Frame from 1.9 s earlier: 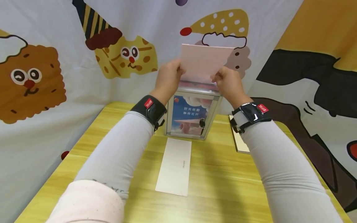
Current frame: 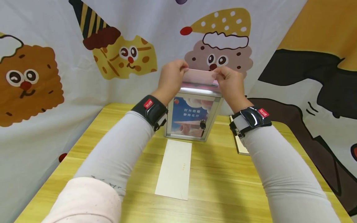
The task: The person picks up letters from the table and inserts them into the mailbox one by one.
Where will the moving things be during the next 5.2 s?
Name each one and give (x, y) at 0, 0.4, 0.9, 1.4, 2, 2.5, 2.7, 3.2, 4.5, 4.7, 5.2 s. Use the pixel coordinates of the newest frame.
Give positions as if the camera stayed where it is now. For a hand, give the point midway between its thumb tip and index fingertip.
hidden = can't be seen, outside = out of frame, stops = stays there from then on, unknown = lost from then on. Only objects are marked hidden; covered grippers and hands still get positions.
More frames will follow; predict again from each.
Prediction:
cream envelope: (175, 168) (175, 168) (175, 168) (175, 168) (175, 168) (175, 168) (175, 168) (177, 167) (174, 163) (172, 170) (188, 153)
left hand: (191, 68) (187, 74) (184, 88) (183, 89) (177, 75) (159, 132) (167, 155) (173, 164) (165, 162) (162, 168) (173, 154)
right hand: (215, 73) (212, 78) (210, 81) (211, 84) (217, 83) (225, 131) (217, 148) (208, 162) (220, 166) (220, 166) (206, 156)

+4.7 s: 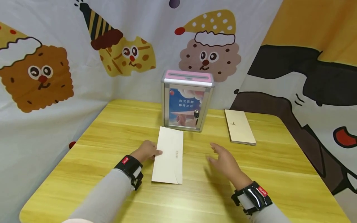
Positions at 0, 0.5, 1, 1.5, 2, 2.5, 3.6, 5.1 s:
cream envelope: (169, 154) (181, 136) (191, 95) (199, 62) (195, 59) (191, 64) (191, 68) (188, 73)
left hand: (160, 154) (169, 138) (176, 101) (182, 64) (182, 63) (181, 67) (180, 68) (178, 84)
right hand: (212, 151) (197, 140) (207, 107) (213, 65) (209, 67) (206, 74) (208, 63) (202, 75)

